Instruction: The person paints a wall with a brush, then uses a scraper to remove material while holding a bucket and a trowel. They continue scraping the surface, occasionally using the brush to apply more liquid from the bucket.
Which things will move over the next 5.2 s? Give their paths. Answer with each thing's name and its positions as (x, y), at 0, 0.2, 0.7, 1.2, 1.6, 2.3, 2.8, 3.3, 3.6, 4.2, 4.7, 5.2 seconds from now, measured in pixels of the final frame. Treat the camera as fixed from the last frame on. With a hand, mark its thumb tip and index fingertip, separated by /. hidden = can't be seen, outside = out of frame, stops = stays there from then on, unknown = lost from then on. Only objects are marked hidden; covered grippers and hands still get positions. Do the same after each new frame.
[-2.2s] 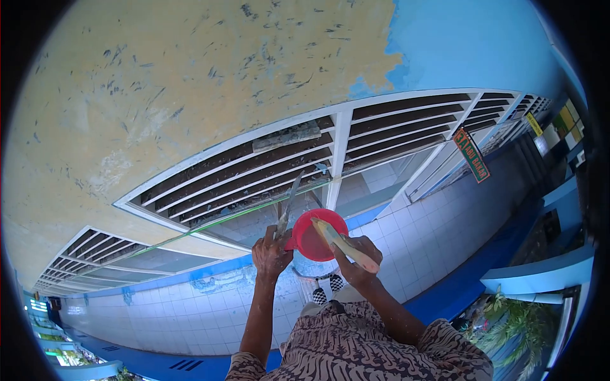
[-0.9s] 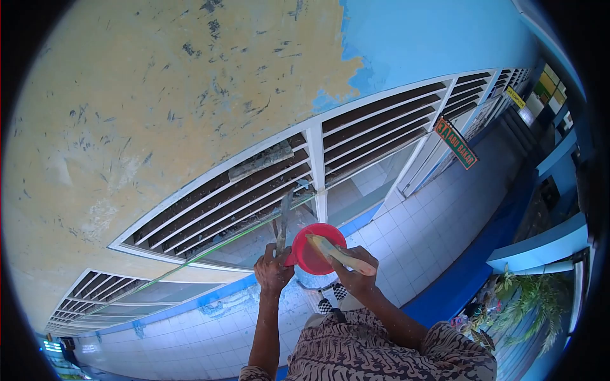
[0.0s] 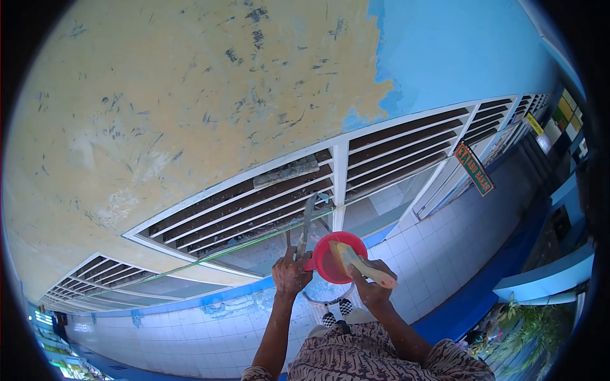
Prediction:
red plastic dipper bucket with handle: (338, 257) (339, 256) (324, 260) (316, 273) (309, 279) (303, 276) (303, 275) (312, 266) (329, 278) (349, 284) (334, 216) (335, 194)
wide paintbrush with wooden handle: (358, 263) (357, 262) (402, 183) (330, 159) (418, 129) (378, 136) (399, 131) (331, 257) (331, 275) (357, 275) (341, 207) (342, 189)
metal scraper with wooden handle: (306, 228) (306, 230) (286, 234) (277, 248) (269, 255) (262, 258) (261, 257) (274, 243) (293, 247) (382, 218) (414, 239) (384, 204)
left hand: (309, 264)/(311, 253) (308, 263)/(310, 252) (296, 268)/(296, 260) (289, 281)/(288, 274) (283, 287)/(282, 280) (282, 287)/(277, 289) (283, 287)/(276, 289) (290, 276)/(284, 276) (299, 283)/(295, 280) (316, 284)/(314, 279) (304, 224)/(308, 212) (304, 198)/(311, 181)
right hand: (352, 268)/(360, 261) (352, 266)/(359, 259) (412, 189)/(410, 186) (335, 163)/(345, 157) (418, 131)/(423, 131) (367, 140)/(379, 137) (386, 134)/(398, 131) (325, 264)/(334, 255) (367, 234)/(359, 239) (398, 209)/(389, 206) (406, 235)/(421, 217) (375, 199)/(378, 186)

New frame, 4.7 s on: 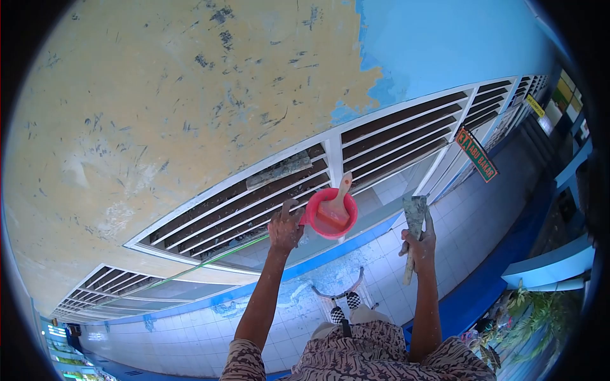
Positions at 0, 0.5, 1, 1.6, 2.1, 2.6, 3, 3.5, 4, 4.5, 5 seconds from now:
red plastic dipper bucket with handle: (331, 213) (331, 189) (317, 192) (316, 196) (315, 200) (314, 200) (311, 197) (310, 196) stops
wide paintbrush with wooden handle: (336, 203) (338, 183) (324, 189) (321, 194) (320, 199) (321, 198) (318, 194) (316, 192) hidden hidden hidden
metal scraper with wooden handle: (414, 233) (378, 200) (348, 162) (342, 147) (345, 139) (344, 141) (340, 147) (341, 151) (334, 153) (334, 157) (326, 160)
left hand: (300, 223)/(303, 210) (299, 195)/(306, 178) (287, 195)/(297, 174) (297, 193)/(296, 173) (293, 199)/(294, 178) (296, 201)/(299, 177) (294, 197)/(295, 177) (296, 195)/(298, 174) stops
right hand: (405, 230)/(421, 210) (369, 195)/(372, 181) (338, 157)/(346, 140) (332, 149)/(339, 131) (334, 143)/(341, 128) (338, 142)/(345, 127) (336, 142)/(346, 132) (342, 136)/(352, 129) (339, 135)/(344, 134) (340, 137)/(342, 136) (326, 142)/(332, 138)

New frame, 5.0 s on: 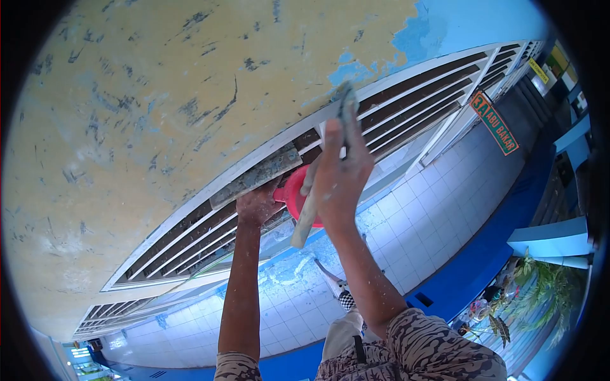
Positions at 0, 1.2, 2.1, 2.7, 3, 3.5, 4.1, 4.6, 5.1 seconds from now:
red plastic dipper bucket with handle: (298, 194) (304, 194) (296, 194) (317, 195) stops
wide paintbrush with wooden handle: hidden (308, 188) (318, 189) (325, 190) stops
metal scraper with wooden handle: (326, 160) (334, 156) (323, 152) (361, 129) (358, 127) (354, 125) (365, 112) (373, 117) (373, 122)
right hand: (324, 131)/(332, 119) (337, 104)/(347, 93) (308, 129)/(337, 91) (344, 124)/(355, 99) (341, 127)/(348, 103) (340, 124)/(342, 100) (351, 107)/(357, 81) (363, 113)/(367, 88) (358, 123)/(364, 98)

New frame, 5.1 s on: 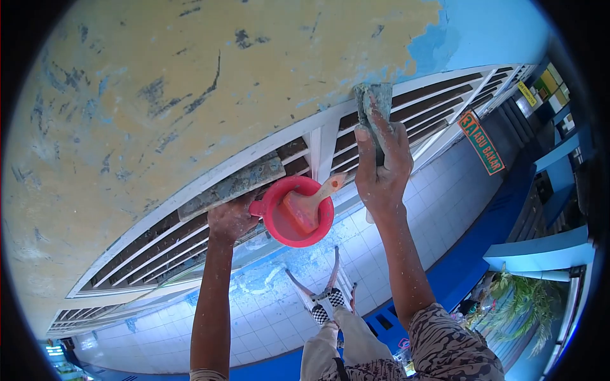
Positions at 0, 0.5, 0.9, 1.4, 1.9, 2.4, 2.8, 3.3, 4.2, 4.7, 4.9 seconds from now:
metal scraper with wooden handle: (375, 134) (386, 119) (358, 142) (363, 138) (351, 157) (369, 148) (376, 151) (381, 147) (370, 162) (372, 161) (375, 153)
right hand: (358, 134)/(367, 106) (372, 103)/(384, 82) (343, 138)/(355, 113) (357, 108)/(380, 81) (366, 110)/(368, 103) (394, 101)/(394, 91) (391, 100)/(399, 82) (399, 96)/(397, 84) (389, 106)/(393, 91) (387, 109)/(393, 92) (393, 113)/(393, 102)

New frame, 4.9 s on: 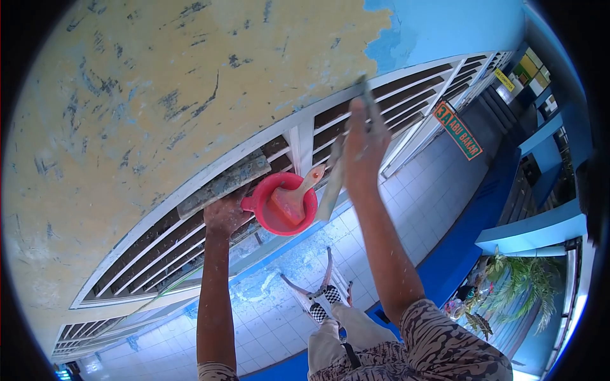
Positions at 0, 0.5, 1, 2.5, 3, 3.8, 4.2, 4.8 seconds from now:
wide paintbrush with wooden handle: (295, 197) (281, 199) (293, 198) (278, 199) (276, 197) (289, 199) (286, 199) (296, 196)
metal scraper with wooden handle: (345, 143) (302, 159) (315, 152) (288, 171) (283, 175) (298, 178) (294, 180) (353, 133)
right hand: (355, 107)/(358, 98) (291, 133)/(307, 110) (313, 112)/(324, 98) (277, 152)/(295, 124) (266, 157)/(289, 128) (298, 138)/(307, 122) (293, 143)/(305, 125) (361, 84)/(372, 71)

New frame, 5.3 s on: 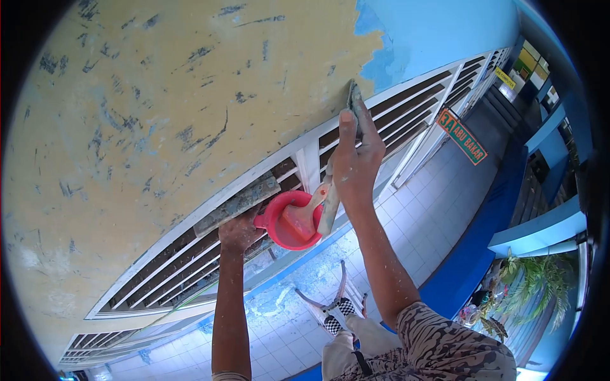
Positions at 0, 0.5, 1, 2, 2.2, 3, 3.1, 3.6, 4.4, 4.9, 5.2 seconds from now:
metal scraper with wooden handle: (342, 152) (328, 156) (331, 154) (329, 167) (325, 168) (348, 164) (348, 163) (350, 161) (365, 135) (363, 133) (371, 124)
right hand: (335, 121)/(349, 101) (321, 134)/(332, 111) (328, 124)/(334, 110) (319, 150)/(329, 131) (323, 145)/(334, 126) (352, 127)/(358, 113) (356, 121)/(359, 109) (358, 118)/(364, 106) (369, 94)/(369, 92) (372, 88)/(380, 74) (376, 80)/(380, 71)

